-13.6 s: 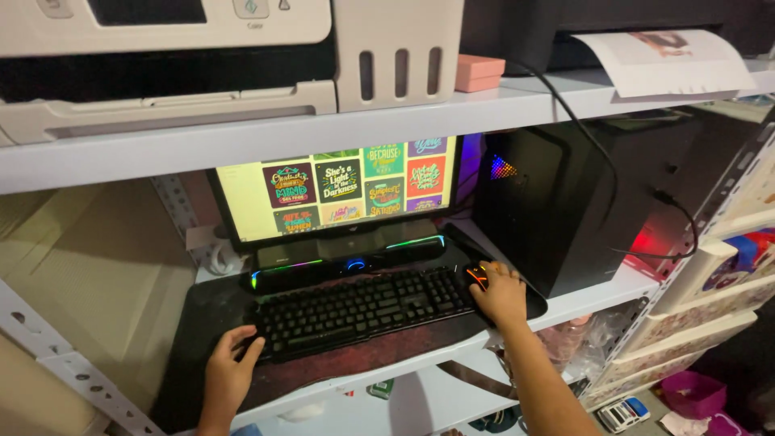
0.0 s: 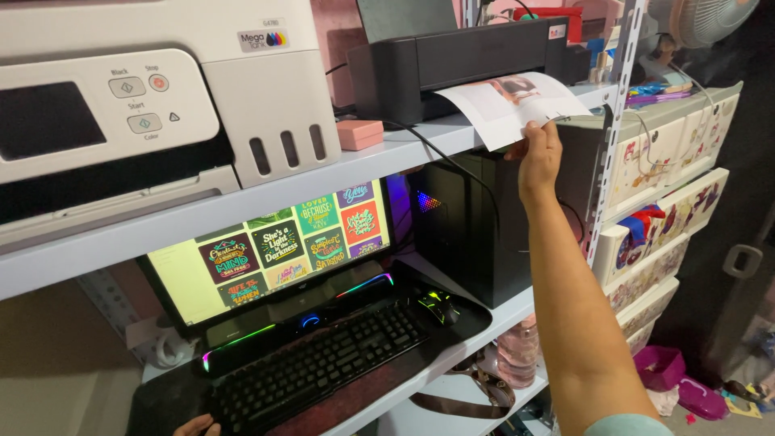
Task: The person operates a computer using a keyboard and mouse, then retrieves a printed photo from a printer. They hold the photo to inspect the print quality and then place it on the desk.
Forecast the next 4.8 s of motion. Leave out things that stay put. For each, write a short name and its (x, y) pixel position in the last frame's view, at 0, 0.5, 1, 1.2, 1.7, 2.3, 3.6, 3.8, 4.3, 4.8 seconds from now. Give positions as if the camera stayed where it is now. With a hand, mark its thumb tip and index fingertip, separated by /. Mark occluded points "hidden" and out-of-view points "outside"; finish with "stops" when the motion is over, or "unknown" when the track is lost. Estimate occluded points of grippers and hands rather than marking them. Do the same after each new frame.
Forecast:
right hand: (532, 123)/(525, 123) (539, 120)/(543, 124) (519, 137)/(522, 143) (518, 137)/(527, 147) (516, 138)/(521, 146) (516, 139)/(521, 147) (514, 143)/(518, 152) (518, 145)/(522, 156) (522, 144)/(523, 150) (420, 316)/(416, 303)

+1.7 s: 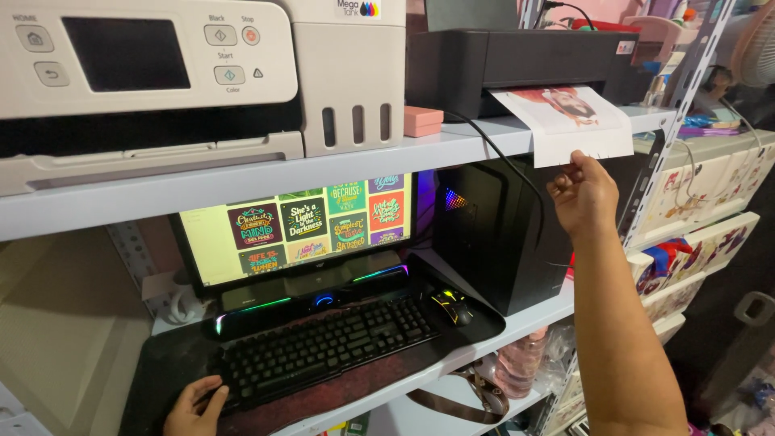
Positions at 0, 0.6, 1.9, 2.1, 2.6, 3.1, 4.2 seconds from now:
right hand: (573, 155)/(577, 164) (573, 155)/(578, 165) (570, 160)/(573, 170) (572, 162)/(575, 175) (580, 162)/(580, 168) (439, 320)/(437, 306) (440, 308)/(447, 287)

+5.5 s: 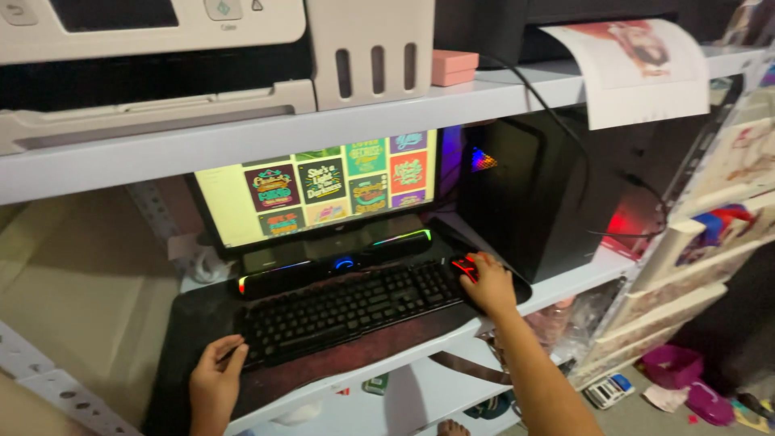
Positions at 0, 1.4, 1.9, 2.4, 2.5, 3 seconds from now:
black LED gaming mouse: (469, 270) (491, 252) stops

